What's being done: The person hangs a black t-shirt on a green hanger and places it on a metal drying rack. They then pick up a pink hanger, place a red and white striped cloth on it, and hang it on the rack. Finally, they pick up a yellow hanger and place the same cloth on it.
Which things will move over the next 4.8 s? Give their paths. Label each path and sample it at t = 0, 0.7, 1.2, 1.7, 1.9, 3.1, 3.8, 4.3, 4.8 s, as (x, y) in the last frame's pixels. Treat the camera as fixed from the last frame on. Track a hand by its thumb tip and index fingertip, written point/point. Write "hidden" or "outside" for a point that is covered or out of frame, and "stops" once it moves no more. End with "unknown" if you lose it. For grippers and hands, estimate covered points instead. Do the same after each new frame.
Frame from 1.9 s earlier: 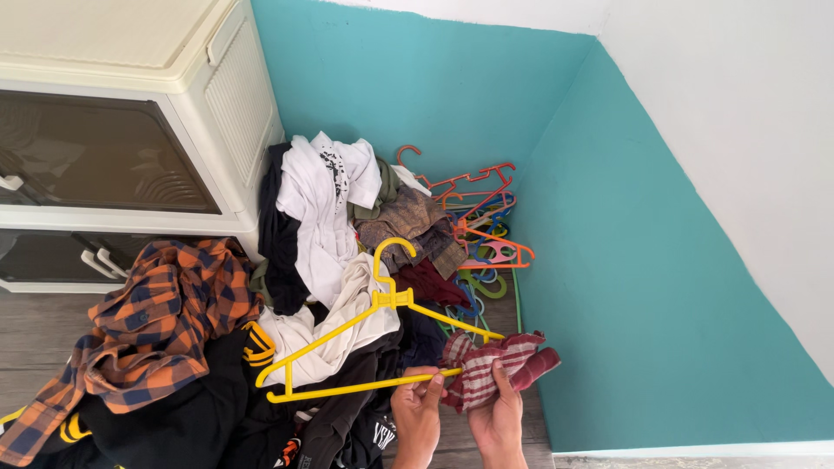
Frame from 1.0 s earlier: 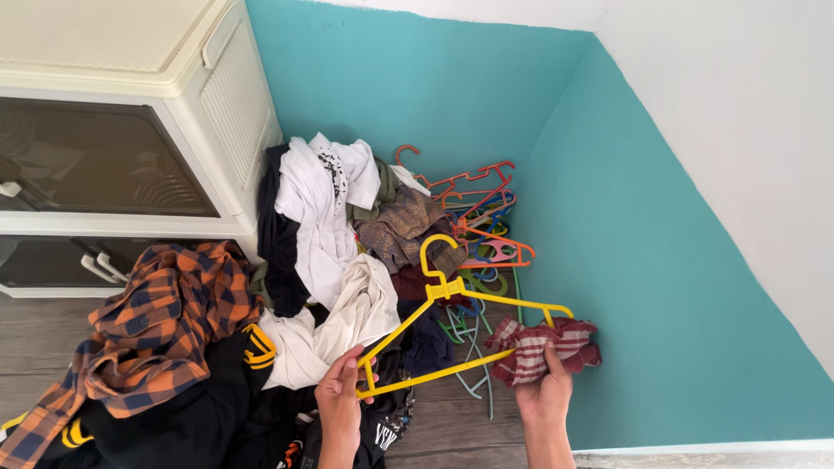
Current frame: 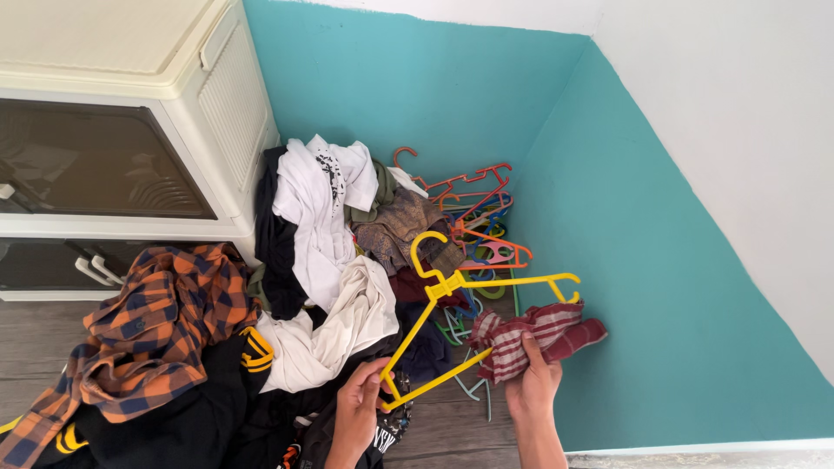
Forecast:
yellow plastic hanger: (446, 288) (420, 283) (381, 287) (389, 289) (364, 293) (365, 299) (374, 294) (440, 292) (432, 287)
red and white striped cloth: (534, 339) (472, 372) (459, 384) (468, 378) (461, 387) stops
left hand: (381, 375)/(391, 360) (404, 388)/(410, 369) (409, 393)/(412, 373) (418, 391)/(421, 373) (414, 387)/(416, 371) (420, 390)/(419, 369) (419, 390)/(421, 367) (430, 398)/(439, 375) (427, 394)/(433, 372)
right hand: (529, 336)/(534, 322) (453, 379)/(456, 366) (433, 396)/(438, 385) (443, 392)/(451, 377) (429, 400)/(442, 381) (448, 390)/(456, 377) (446, 390)/(455, 376) stops

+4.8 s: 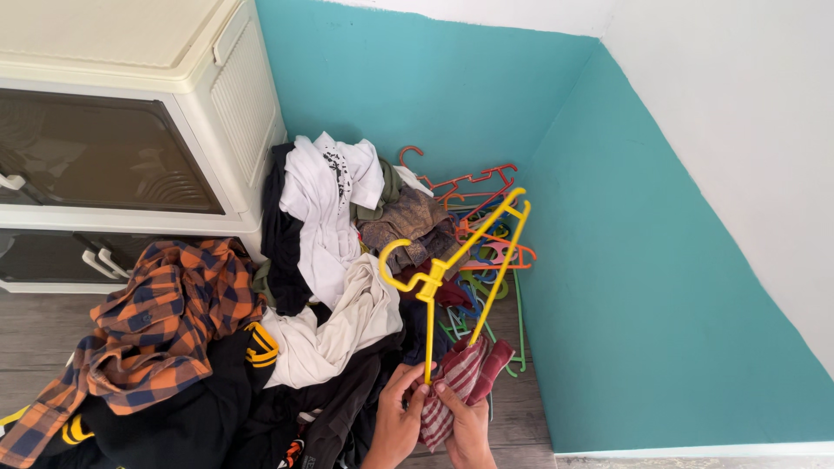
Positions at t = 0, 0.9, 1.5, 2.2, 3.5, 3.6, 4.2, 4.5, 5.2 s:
yellow plastic hanger: (433, 280) (424, 292) (418, 297) (401, 313) (387, 319) (396, 322) (427, 338) (412, 332) (399, 319)
red and white striped cloth: (464, 380) (496, 344) (481, 354) (529, 331) (523, 322) (536, 319) (459, 331) (470, 335) (485, 320)
left hand: (427, 387)/(434, 365) (393, 386)/(402, 377) (384, 370)/(383, 377) (344, 372)/(339, 377) (328, 374)/(320, 378) (332, 376)/(325, 380) (363, 380)/(354, 387) (348, 378)/(339, 384) (340, 376)/(334, 383)
right hand: (442, 386)/(449, 370) (485, 339)/(494, 326) (474, 351)/(480, 341) (519, 333)/(523, 317) (509, 340)/(515, 329) (517, 333)/(522, 326) (468, 363)/(466, 339) (486, 360)/(482, 336) (493, 338)/(500, 320)

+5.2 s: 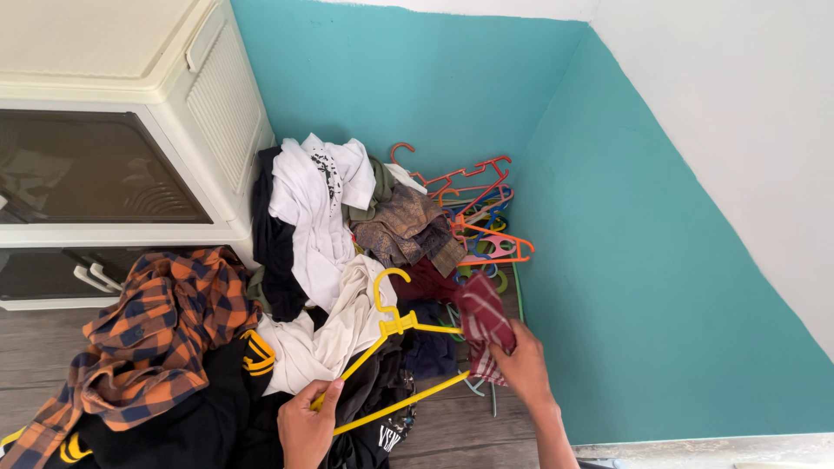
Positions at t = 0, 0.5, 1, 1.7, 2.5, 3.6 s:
yellow plastic hanger: (399, 324) (395, 317) (399, 320) (379, 311) (450, 338) (448, 318)
red and white striped cloth: (485, 326) (501, 342) (513, 347) (525, 341) (452, 356) (483, 347)
left hand: (340, 380)/(333, 388) (343, 378)/(338, 387) (346, 380)/(339, 390) (332, 381)/(332, 386) (397, 393)/(397, 401) (398, 386)/(394, 377)
right hand: (492, 343)/(500, 325) (501, 339)/(506, 325) (512, 339)/(521, 330) (505, 342)/(522, 336) (471, 342)/(462, 328) (491, 359)/(494, 332)

